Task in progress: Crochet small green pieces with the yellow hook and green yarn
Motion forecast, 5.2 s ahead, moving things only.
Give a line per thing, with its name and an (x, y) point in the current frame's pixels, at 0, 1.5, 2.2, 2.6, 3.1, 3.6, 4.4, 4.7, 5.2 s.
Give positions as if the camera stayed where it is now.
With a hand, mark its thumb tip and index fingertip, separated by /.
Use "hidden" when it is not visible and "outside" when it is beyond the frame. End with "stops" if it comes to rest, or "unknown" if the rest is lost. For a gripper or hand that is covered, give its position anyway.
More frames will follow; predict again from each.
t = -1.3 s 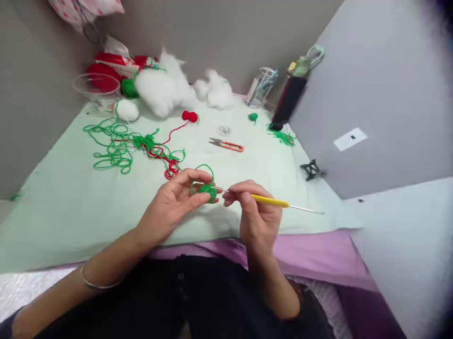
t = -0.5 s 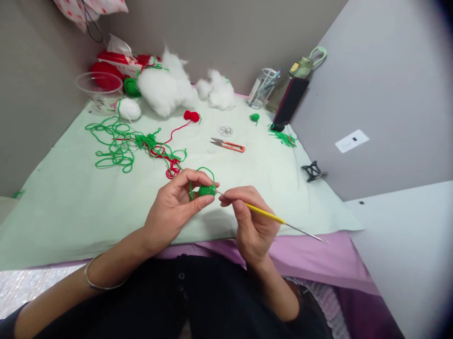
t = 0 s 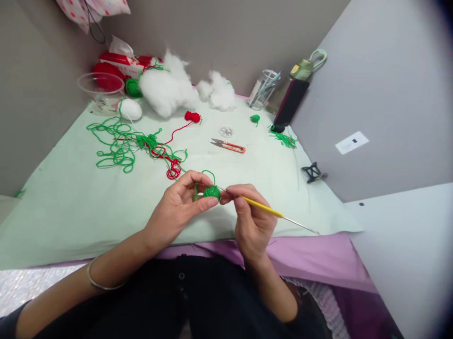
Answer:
yellow crochet hook: (264, 207) (259, 205) (275, 205) (266, 221) (261, 202) (244, 260) (267, 244) (266, 243) (260, 244)
small green crocheted ball: (212, 193) (215, 197) (212, 200) (214, 201) (214, 208) (217, 198) (215, 199) (216, 201) (219, 202)
left hand: (219, 199)/(210, 187) (224, 206)/(212, 149) (220, 206)/(215, 150) (221, 204)/(213, 154) (223, 212)/(217, 163) (226, 201)/(214, 163) (224, 202)/(214, 164) stops
right hand: (236, 196)/(227, 190) (238, 198)/(226, 195) (246, 201)/(232, 202) (239, 207)/(226, 205) (238, 204)/(225, 207) (220, 220)/(221, 213) (238, 217)/(229, 211) (236, 217)/(226, 210) (230, 214)/(226, 206)

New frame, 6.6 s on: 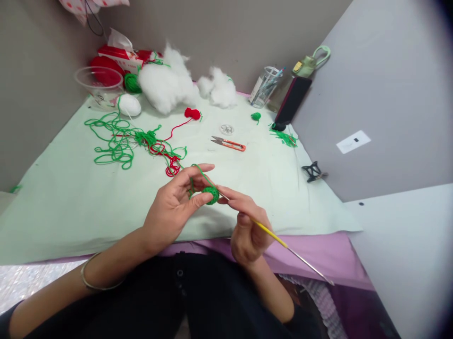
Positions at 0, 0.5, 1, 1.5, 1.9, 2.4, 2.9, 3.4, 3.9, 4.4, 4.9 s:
yellow crochet hook: (268, 231) (269, 229) (269, 227) (274, 233) (278, 227) (272, 219) (265, 211) (249, 200) (246, 243) (275, 207) (266, 200)
small green crocheted ball: (211, 195) (211, 200) (218, 202) (217, 200) (215, 196) (215, 201) (215, 200) (218, 204) (219, 206) (208, 201) (218, 198)
left hand: (216, 192)/(214, 169) (214, 186)/(219, 169) (218, 191)/(224, 173) (217, 190)/(222, 173) (216, 197)/(217, 172) (216, 198)/(218, 179) (218, 197)/(213, 181) (222, 199)/(215, 162) (222, 198)/(220, 171) (214, 188)/(223, 173) (217, 187)/(224, 176)
right hand: (243, 213)/(231, 203) (241, 214)/(229, 205) (244, 212)/(235, 204) (248, 216)/(235, 209) (248, 215)/(237, 209) (247, 210)/(234, 207) (244, 204)/(232, 203) (239, 196)/(227, 199) (223, 208)/(222, 202) (251, 200)/(243, 197) (241, 190)/(232, 188)

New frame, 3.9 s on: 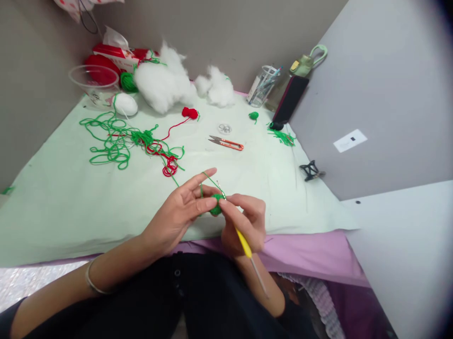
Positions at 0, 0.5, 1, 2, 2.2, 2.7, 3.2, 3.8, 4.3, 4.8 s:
yellow crochet hook: (243, 242) (272, 206) (263, 199) (254, 207) (238, 225) (263, 204) (227, 227) (279, 193) (244, 219) (277, 194)
small green crocheted ball: (216, 205) (205, 201) (215, 198) (214, 202) (211, 204) (210, 200) (210, 204) (206, 195) (209, 205) (211, 201)
left hand: (219, 198)/(217, 170) (211, 188)/(220, 173) (214, 186)/(221, 175) (222, 190)/(222, 169) (221, 183)/(223, 169) stops
right hand: (220, 208)/(219, 202) (248, 199)/(240, 196) (239, 190)/(229, 187) (224, 195)/(215, 186) (223, 198)/(214, 188) (236, 192)/(227, 185) (223, 195)/(213, 185) (246, 186)/(237, 182) (229, 192)/(220, 184) (244, 186)/(234, 182)

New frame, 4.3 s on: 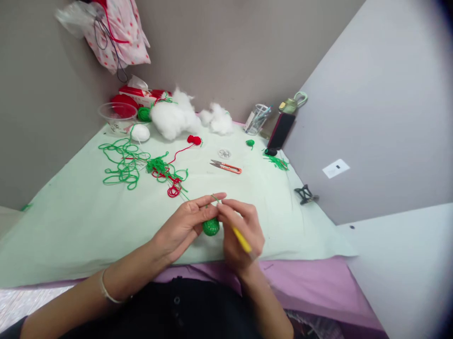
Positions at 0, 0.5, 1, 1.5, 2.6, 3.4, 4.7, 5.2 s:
yellow crochet hook: (242, 240) (270, 218) (240, 204) (200, 155) (200, 170) (209, 172) (253, 156) (233, 170)
small green crocheted ball: (211, 226) (213, 222) (207, 203) (187, 129) (201, 152) (196, 156) (201, 179) (196, 179)
orange thread snips: (226, 167) (226, 167) (226, 167) (226, 157) (208, 172) (220, 166) stops
left hand: (223, 204)/(225, 193) (224, 205)/(225, 191) (219, 179)/(213, 184) (194, 120)/(192, 129) (200, 136)/(197, 148) (203, 144)/(202, 148) (216, 170)/(210, 172) (214, 169)/(214, 173)
right hand: (229, 214)/(221, 207) (242, 209)/(234, 205) (221, 191)/(215, 184) (226, 164)/(224, 164) (209, 173)/(212, 181) (208, 172)/(214, 151) (238, 151)/(228, 148) (216, 172)/(215, 181)

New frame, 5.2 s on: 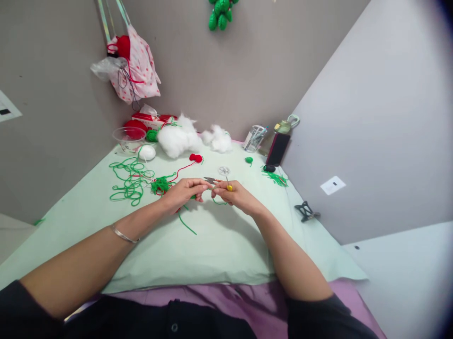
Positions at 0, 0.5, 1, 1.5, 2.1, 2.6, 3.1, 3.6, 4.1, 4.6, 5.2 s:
yellow crochet hook: (230, 187) (232, 184) (246, 175) (246, 176) (259, 162) (248, 147) (164, 180) (224, 161) (227, 170) (235, 165) (228, 169)
small green crocheted ball: (194, 197) (200, 191) (205, 185) (210, 193) (233, 173) (244, 165) stops
tangled green yarn: (160, 186) (160, 186) (160, 186) (160, 186) (160, 186) (160, 186) (154, 186) (198, 166) (197, 180) (190, 177) (192, 177)
left hand: (212, 187)/(212, 191) (210, 190)/(205, 195) (206, 179)/(216, 180) (211, 191)/(220, 187) (202, 171)/(207, 174) (145, 168)/(148, 166) (147, 183)/(147, 183) (159, 151)/(153, 152) (180, 167)/(181, 162) (195, 174)/(188, 178) (195, 172)/(190, 174)
right hand: (214, 189)/(213, 198) (213, 185)/(214, 194) (228, 173)/(226, 183) (228, 174)/(226, 184) (241, 159)/(238, 168) (233, 147)/(233, 143) (162, 186)/(160, 185) (206, 164)/(212, 165) (210, 171)/(213, 173) (217, 160)/(219, 166) (213, 170)/(216, 172)

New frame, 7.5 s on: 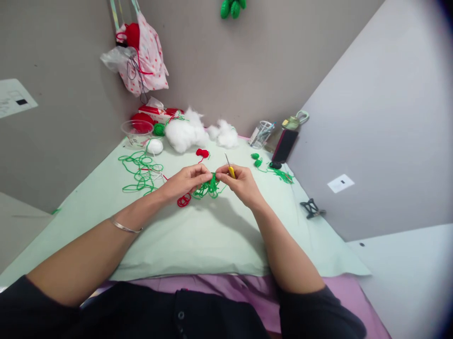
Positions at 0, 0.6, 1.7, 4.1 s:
left hand: (215, 177)/(207, 181) (211, 179)/(207, 179) (211, 173)/(204, 172) (212, 175)/(206, 176)

